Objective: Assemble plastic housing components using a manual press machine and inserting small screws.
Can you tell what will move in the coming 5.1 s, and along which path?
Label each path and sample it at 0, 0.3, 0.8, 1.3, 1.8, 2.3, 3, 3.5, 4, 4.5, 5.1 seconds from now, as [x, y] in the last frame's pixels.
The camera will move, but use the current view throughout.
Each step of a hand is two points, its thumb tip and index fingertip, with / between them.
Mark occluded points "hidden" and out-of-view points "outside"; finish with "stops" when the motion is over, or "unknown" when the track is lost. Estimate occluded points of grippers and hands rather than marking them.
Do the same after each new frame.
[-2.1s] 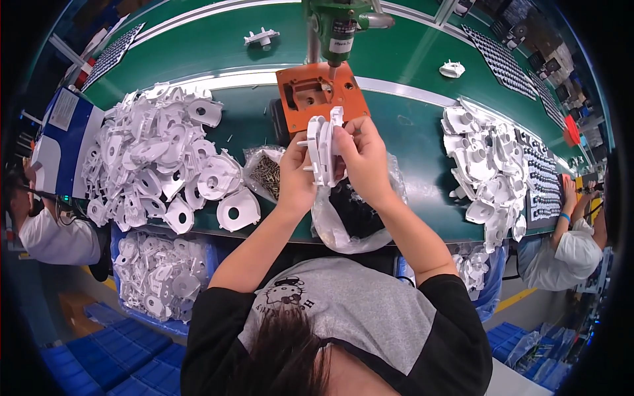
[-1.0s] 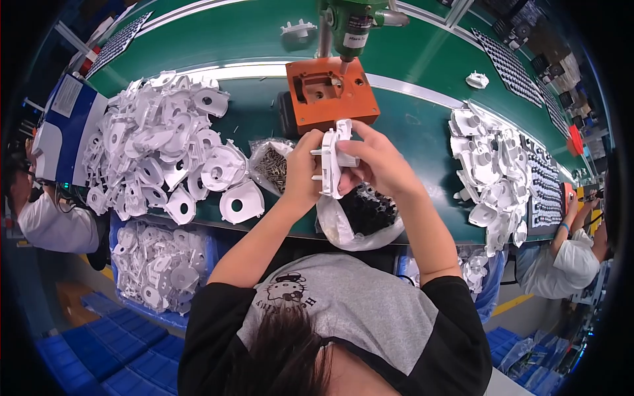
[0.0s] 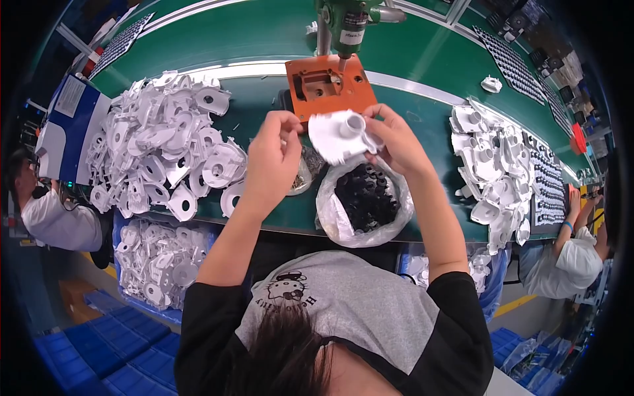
white plastic housing: [342, 137] [346, 109] [328, 80] [326, 84] [322, 83] [330, 81] stops
small black plastic piece: hidden hidden hidden [367, 136] [352, 106] [338, 79] stops
left hand: [307, 144]/[301, 126] [326, 122]/[329, 109] [318, 95]/[323, 90] [330, 118]/[321, 94] stops
right hand: [361, 120]/[359, 121] [363, 99]/[349, 109] [364, 174]/[363, 163] [371, 137]/[364, 129] [340, 92]/[341, 84] [296, 170]/[292, 162] [286, 166]/[288, 156] [285, 168]/[280, 159] [292, 157]/[287, 152] [289, 166]/[287, 161] [339, 114]/[340, 109]

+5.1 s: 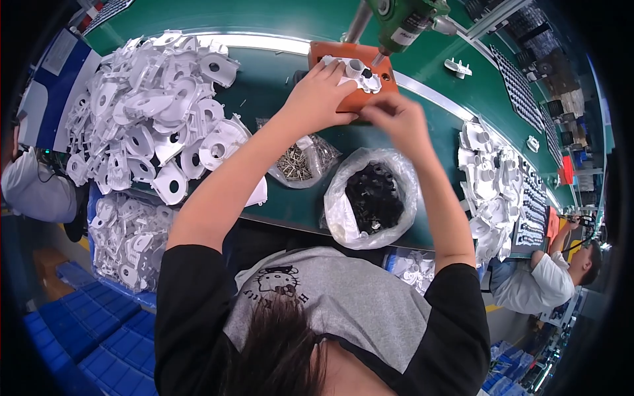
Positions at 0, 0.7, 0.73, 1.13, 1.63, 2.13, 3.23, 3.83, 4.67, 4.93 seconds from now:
white plastic housing: [355, 73] [355, 74] [355, 72] [356, 72] [357, 72] [354, 69] [337, 27] [425, 56] stops
white housing cover with tube: hidden hidden hidden hidden hidden hidden [475, 138] [473, 135] [358, 144] [355, 150]
white housing plate with hole: [217, 68] [217, 68] [217, 68] [217, 68] [217, 68] [217, 68] hidden [226, 71] [347, 152] [345, 157]
metal press lever: hidden hidden hidden hidden [460, 9] [495, 44] hidden hidden hidden hidden
left hand: [350, 113]/[350, 82] [353, 114]/[351, 84] [352, 113]/[351, 83] [353, 113]/[354, 83] [353, 114]/[353, 84] [349, 117]/[348, 87] [303, 18]/[297, 10] [223, 71]/[227, 49] [346, 71]/[375, 99] [340, 91]/[368, 117]
right hand: [363, 110]/[364, 105] [376, 78]/[372, 67] [376, 80]/[371, 67] [376, 88]/[372, 76] outside [525, 96]/[533, 99] [471, 111]/[477, 100] [482, 136]/[486, 130] [371, 165]/[373, 140] [369, 177]/[372, 148]

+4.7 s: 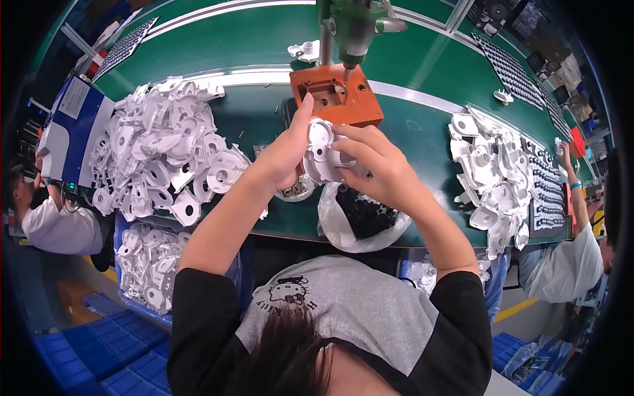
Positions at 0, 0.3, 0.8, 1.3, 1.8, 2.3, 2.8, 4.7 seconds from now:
white housing cover with tube: [325, 151] [323, 157] [345, 149] [327, 110] [333, 93] [331, 92] [328, 92] hidden
small black plastic piece: hidden hidden hidden hidden hidden [361, 92] [347, 87] [344, 89]
left hand: [306, 93]/[343, 111] [308, 111]/[340, 128] [308, 135]/[321, 142] [292, 103]/[303, 99] [308, 81]/[306, 73] [335, 134]/[332, 103] [337, 132]/[333, 102] unknown
right hand: [346, 169]/[337, 145] [343, 179]/[335, 152] [346, 158]/[356, 133] [373, 178]/[374, 166] [384, 184]/[384, 176] [367, 98]/[366, 95] [347, 83]/[356, 71] [350, 80]/[352, 83]

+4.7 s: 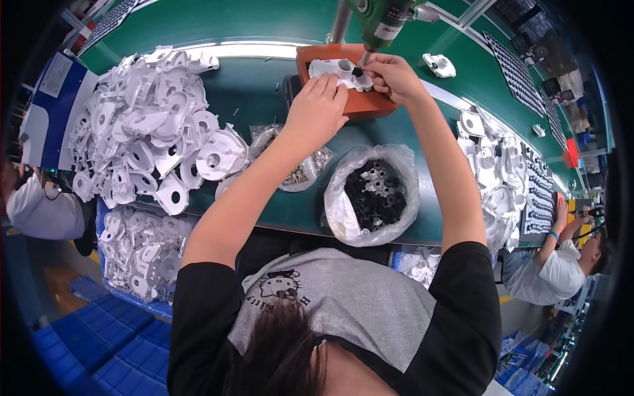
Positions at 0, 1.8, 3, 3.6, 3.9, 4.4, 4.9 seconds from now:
white housing cover with tube: hidden [343, 71] [278, 23] [263, 12] stops
white housing cover with tube: hidden hidden [470, 124] [466, 115] [457, 113] [384, 105] [345, 118]
white housing plate with hole: hidden hidden hidden hidden hidden [306, 65] [334, 116]

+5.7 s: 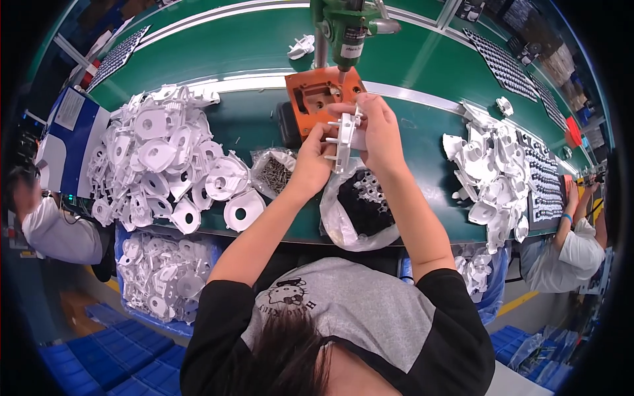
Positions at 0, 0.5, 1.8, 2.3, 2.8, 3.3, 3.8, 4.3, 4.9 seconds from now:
white housing cover with tube: [349, 139] [359, 118] [330, 95] [324, 95] [319, 95] [322, 98] [326, 98] [323, 97] [318, 95]
left hand: [336, 144]/[339, 135] [350, 135]/[334, 121] [335, 118]/[323, 97] [337, 133]/[325, 105] [334, 132]/[327, 103] [328, 130]/[324, 105] [329, 130]/[323, 105] [330, 131]/[324, 104] [334, 133]/[327, 108]
right hand: [364, 96]/[354, 97] [387, 90]/[364, 89] [376, 174]/[370, 156] [355, 86]/[355, 82] [347, 88]/[348, 84] [348, 94]/[346, 91] [286, 181]/[287, 177] [338, 161]/[322, 157] [341, 83]/[344, 81]

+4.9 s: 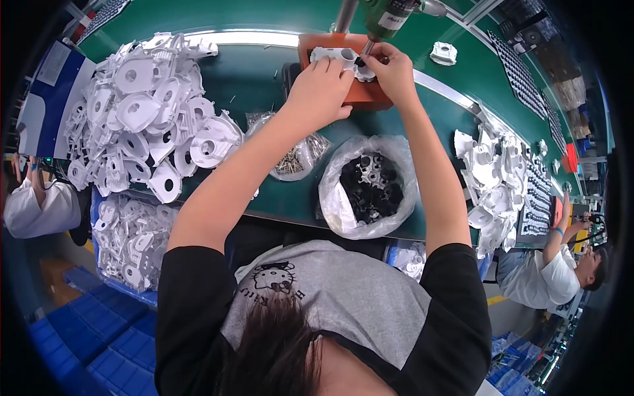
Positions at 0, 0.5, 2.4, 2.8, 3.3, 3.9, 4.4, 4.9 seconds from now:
white housing cover with tube: [343, 62] [340, 62] [354, 61] [321, 51] [277, 1] stops
white housing cover with tube: hidden hidden hidden hidden [465, 144] [471, 124] [345, 132] [317, 192]
white housing plate with hole: hidden hidden hidden hidden hidden [145, 39] [292, 151] [285, 199]
left hand: [344, 106]/[342, 78] [343, 107]/[343, 77] [333, 65]/[326, 41] [309, 41]/[308, 34] [203, 30]/[190, 11] [138, 31]/[142, 29] [318, 59]/[366, 106] [342, 91]/[341, 175]
right hand: [362, 54]/[365, 53] [365, 75]/[361, 58] unknown

